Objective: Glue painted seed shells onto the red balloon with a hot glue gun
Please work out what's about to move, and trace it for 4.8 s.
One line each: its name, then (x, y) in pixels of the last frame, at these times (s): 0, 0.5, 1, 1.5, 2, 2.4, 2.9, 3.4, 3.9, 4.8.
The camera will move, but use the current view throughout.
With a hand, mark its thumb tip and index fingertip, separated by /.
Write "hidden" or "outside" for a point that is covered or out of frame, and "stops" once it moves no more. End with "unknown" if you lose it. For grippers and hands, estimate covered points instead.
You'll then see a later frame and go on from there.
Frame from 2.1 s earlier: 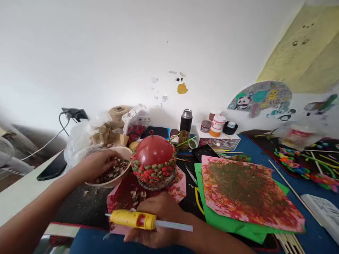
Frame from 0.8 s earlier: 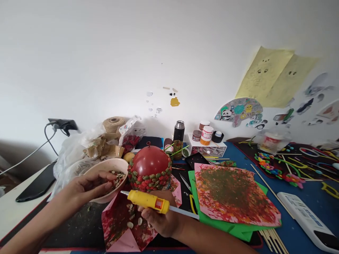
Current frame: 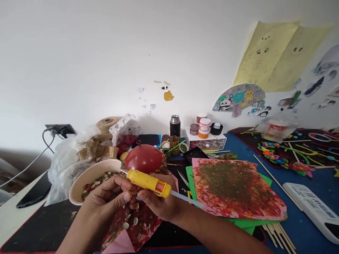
yellow hot glue gun: (149, 183) (150, 179) (151, 182) (143, 188) stops
painted seed shell: (131, 193) (140, 193) (117, 183) stops
left hand: (131, 192)/(128, 190) (135, 197)/(131, 190) (114, 185)/(115, 183) (111, 183)/(112, 181) (113, 183)/(112, 182) (115, 183)/(114, 182) (113, 182)/(114, 182) (115, 184)/(116, 181) (114, 185)/(114, 183) (113, 184)/(112, 183)
right hand: (135, 200)/(134, 194) (138, 188)/(137, 190) (138, 192)/(139, 197) (133, 201)/(141, 209) (133, 201)/(141, 206) (133, 201)/(140, 207) (132, 201)/(138, 207) (131, 203)/(137, 206) (132, 201)/(138, 206) (133, 201)/(140, 204)

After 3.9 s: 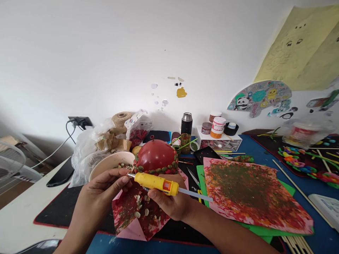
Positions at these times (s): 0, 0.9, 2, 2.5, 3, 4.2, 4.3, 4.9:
left hand: (129, 176)/(128, 174) (128, 175)/(126, 174) (124, 176)/(121, 174) (123, 176)/(119, 174) (123, 175)/(119, 174) (124, 176)/(121, 175) (125, 177)/(122, 175) (127, 179)/(124, 177)

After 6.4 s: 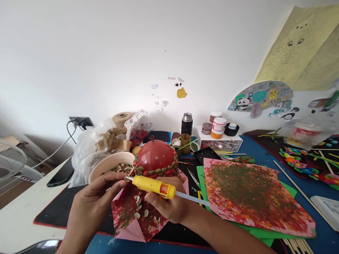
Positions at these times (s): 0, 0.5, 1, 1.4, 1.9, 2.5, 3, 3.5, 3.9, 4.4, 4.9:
yellow hot glue gun: (154, 186) (153, 186) (154, 187) (153, 187) (153, 187) (153, 187) (151, 191) (137, 223) (129, 241) (127, 242) (126, 242)
painted seed shell: (127, 179) (127, 179) (125, 179) (126, 180) (123, 179) (123, 180) (114, 173) (107, 157) (141, 169) (145, 170) (147, 170)
left hand: (124, 181)/(121, 178) (123, 182)/(120, 178) (121, 182)/(119, 178) (123, 183)/(120, 179) (121, 181)/(119, 178) (119, 181)/(118, 178) (112, 174)/(107, 174) (107, 155)/(103, 158) (138, 168)/(140, 170) (138, 169)/(143, 169) (140, 171)/(145, 169)
right hand: (141, 199)/(151, 201) (145, 197)/(151, 200) (142, 198)/(150, 201) (138, 198)/(149, 200) (139, 199)/(150, 201) (142, 199)/(151, 202) (135, 204)/(148, 204) (116, 249)/(142, 225) outside/(137, 232) (119, 250)/(133, 230) (119, 249)/(133, 232)

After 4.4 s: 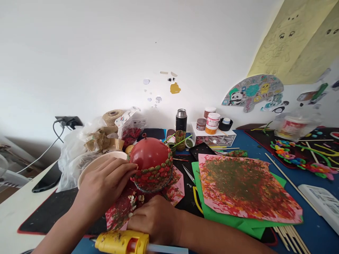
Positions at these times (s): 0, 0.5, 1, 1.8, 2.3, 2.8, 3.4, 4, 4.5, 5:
left hand: (130, 169)/(136, 168) (133, 171)/(138, 168) (131, 169)/(140, 166) (117, 159)/(117, 159) unknown
right hand: (114, 251)/(128, 230) (114, 251)/(129, 232) outside/(131, 234) (111, 253)/(128, 231) outside/(131, 232) outside/(129, 232) outside/(129, 233) outside/(129, 232) outside/(130, 235) outside/(130, 233)

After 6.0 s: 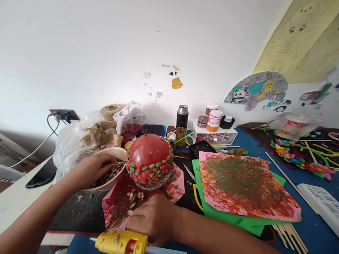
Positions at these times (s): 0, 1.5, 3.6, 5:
yellow hot glue gun: (122, 243) (148, 183) (158, 171) (153, 172)
painted seed shell: (118, 163) (138, 196) (128, 210) (140, 186)
left hand: (119, 162)/(114, 164) (139, 199)/(140, 204) (119, 196)/(122, 198) (139, 186)/(137, 197)
right hand: (114, 252)/(127, 230) (135, 200)/(137, 196) (157, 180)/(141, 185) (136, 180)/(138, 180)

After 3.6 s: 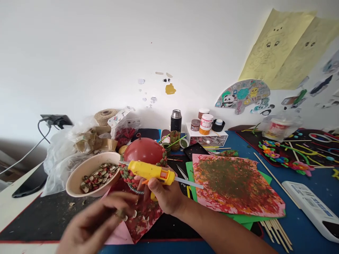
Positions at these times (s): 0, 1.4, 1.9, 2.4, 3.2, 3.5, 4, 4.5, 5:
yellow hot glue gun: (151, 173) (147, 175) (150, 173) (145, 176) (152, 173) (154, 173) (154, 171) (144, 182) (144, 183)
painted seed shell: (121, 213) (133, 189) (138, 187) (131, 184) (136, 203) (149, 213) (109, 184) (109, 178) (111, 178)
left hand: (113, 199)/(116, 202) (133, 189)/(131, 200) (137, 189)/(132, 184) (129, 189)/(126, 183) (131, 206)/(136, 201) (147, 214)/(147, 208) (104, 188)/(106, 183) (107, 176)/(106, 174) (109, 177)/(106, 174)
right hand: (149, 181)/(134, 188) (130, 182)/(131, 184) (134, 178)/(132, 180) (128, 186)/(124, 184) (149, 179)/(130, 188) (151, 178)/(133, 192) (152, 177)/(134, 189) (133, 191)/(137, 200) (134, 191)/(138, 205)

